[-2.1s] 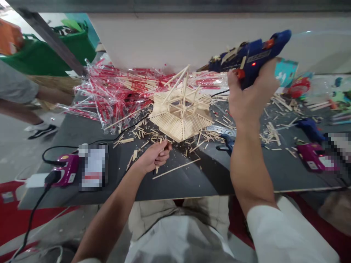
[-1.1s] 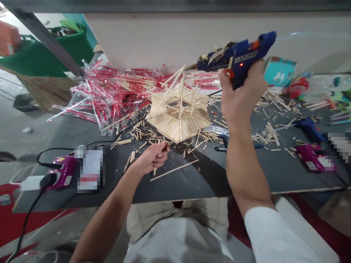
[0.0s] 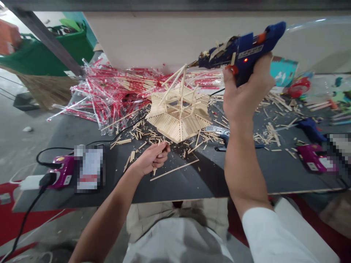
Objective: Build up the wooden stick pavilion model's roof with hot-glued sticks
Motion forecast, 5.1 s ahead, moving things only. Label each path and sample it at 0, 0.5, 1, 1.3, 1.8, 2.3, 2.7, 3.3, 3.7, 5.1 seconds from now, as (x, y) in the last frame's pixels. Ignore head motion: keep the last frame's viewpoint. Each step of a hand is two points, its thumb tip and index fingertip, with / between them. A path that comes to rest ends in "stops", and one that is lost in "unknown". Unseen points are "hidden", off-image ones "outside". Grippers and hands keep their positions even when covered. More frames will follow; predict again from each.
blue hot glue gun: (242, 53) (253, 52) (233, 120) stops
small bunch of wooden sticks: (157, 165) (155, 167) (150, 158) (162, 161) (153, 148) (166, 147) (174, 152) (177, 158) (179, 159) (179, 162)
single wooden stick: hidden hidden hidden hidden (167, 154) (181, 149) (183, 142) (183, 147) stops
left hand: (168, 141)/(168, 151) (168, 142)/(168, 151) (161, 143)/(160, 152) (170, 145)/(177, 149) (161, 127)/(176, 127) (183, 141)/(185, 148) (165, 152)/(181, 142) (167, 153)/(180, 145) (169, 156)/(182, 148) (169, 157)/(181, 150)
right hand: (225, 70)/(246, 52) (228, 70)/(248, 64) (236, 126)/(242, 122) (175, 174)/(174, 170) (171, 165)/(171, 169) (186, 161)/(185, 164) (190, 141)/(189, 142) (187, 141)/(185, 145) (187, 141)/(188, 146) (186, 144)/(189, 148)

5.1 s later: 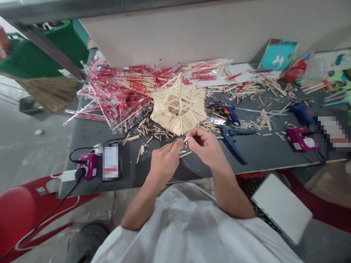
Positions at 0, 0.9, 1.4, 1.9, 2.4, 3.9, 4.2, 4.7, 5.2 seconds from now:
small bunch of wooden sticks: (182, 152) (182, 150) (180, 147) (178, 136) (167, 117) (170, 100) (170, 98) stops
single wooden stick: (186, 140) (186, 139) (190, 135) (189, 119) (181, 107) (182, 99) stops
left hand: (174, 149)/(184, 143) (177, 149)/(188, 142) (181, 145)/(186, 147) (184, 134)/(187, 140) (181, 112)/(180, 112) (184, 92)/(181, 101) stops
right hand: (187, 139)/(189, 142) (187, 137)/(185, 139) (189, 132)/(193, 131) (184, 127)/(185, 129) (181, 121)/(182, 124) (182, 112)/(183, 119) (181, 111)/(183, 119) stops

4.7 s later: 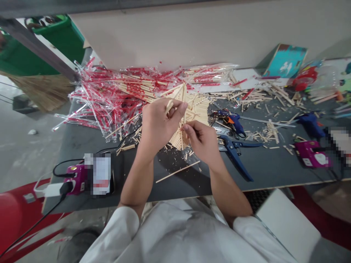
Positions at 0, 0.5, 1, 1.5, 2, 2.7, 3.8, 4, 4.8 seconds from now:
left hand: (186, 105)/(181, 116) (185, 105)/(180, 115) (185, 104)/(179, 114) (185, 104)/(179, 114) (184, 103)/(179, 114) (184, 103)/(180, 112) (186, 102)/(178, 114) (186, 102)/(177, 115) (180, 99)/(176, 96)
right hand: (183, 126)/(182, 133) (183, 126)/(181, 131) (184, 125)/(180, 132) (183, 125)/(180, 132) (182, 125)/(180, 132) (183, 124)/(181, 132) (181, 129)/(184, 135) (181, 130)/(183, 136) (195, 90)/(193, 90)

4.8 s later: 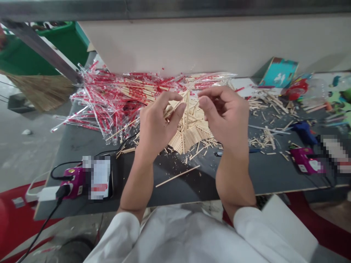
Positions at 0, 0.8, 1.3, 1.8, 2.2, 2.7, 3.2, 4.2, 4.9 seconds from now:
small bunch of wooden sticks: (169, 115) (173, 108) (177, 111) (183, 117) (182, 115) (182, 115) (182, 115) (178, 118) (177, 118)
left hand: (185, 105)/(182, 102) (189, 103)/(185, 93) (192, 107)/(184, 93) (191, 114)/(185, 118) (191, 112)/(185, 119) (189, 113)/(185, 119) (189, 113)/(184, 119) (182, 121)/(182, 121) (183, 122)/(180, 120)
right hand: (200, 98)/(198, 97) (191, 92)/(187, 88) (188, 93)/(186, 91) (191, 91)/(188, 93) (190, 95)/(188, 94) (189, 98)/(189, 95) (189, 98)/(188, 96) (188, 98)/(189, 95) (192, 98)/(190, 96)

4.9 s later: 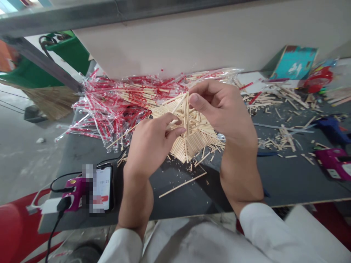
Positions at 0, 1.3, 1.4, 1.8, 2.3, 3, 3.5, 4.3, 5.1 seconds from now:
wooden stick pavilion model: (185, 129) (185, 129) (185, 129) (183, 132) (182, 129) (183, 129) (181, 136) (181, 137) (182, 140)
small bunch of wooden sticks: (175, 123) (170, 147) (172, 147) (165, 152) (153, 153) (143, 141) (132, 151) hidden (135, 144)
single wooden stick: (187, 114) (186, 120) (186, 120) (185, 119) (184, 113) (179, 114) (178, 118) (178, 119) (181, 122)
left hand: (183, 129)/(180, 126) (187, 146)/(180, 127) (188, 146)/(181, 127) (174, 150)/(171, 143) (164, 152)/(157, 144) (164, 139)/(159, 133) (143, 141)/(144, 134) (163, 144)/(162, 138) (143, 140)/(142, 136)
right hand: (189, 102)/(189, 99) (200, 144)/(197, 133) (198, 146)/(193, 137) (210, 143)/(213, 130) (228, 138)/(209, 122) (209, 148)/(210, 135) (212, 146)/(212, 143) (214, 145)/(212, 144) (225, 139)/(215, 141)

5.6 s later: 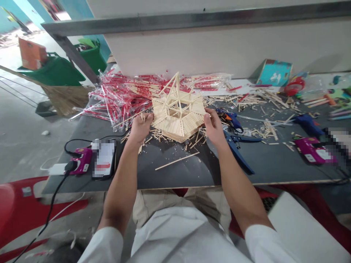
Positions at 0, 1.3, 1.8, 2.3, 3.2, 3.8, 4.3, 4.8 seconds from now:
blue hot glue gun: (229, 119) (230, 116) (226, 103) (217, 78) (209, 84) (215, 79) (225, 56) (225, 58)
small bunch of wooden sticks: (143, 117) (138, 80) (136, 78) (149, 79) (152, 85) (151, 83) (146, 80) (150, 83)
left hand: (154, 113)/(155, 118) (151, 76)/(150, 86) (148, 69)/(150, 85) (143, 61)/(156, 80) (156, 71)/(163, 89) (149, 67)/(160, 85) (149, 68)/(153, 82) (152, 74)/(156, 85)
right hand: (206, 114)/(202, 110) (231, 119)/(234, 116) unknown

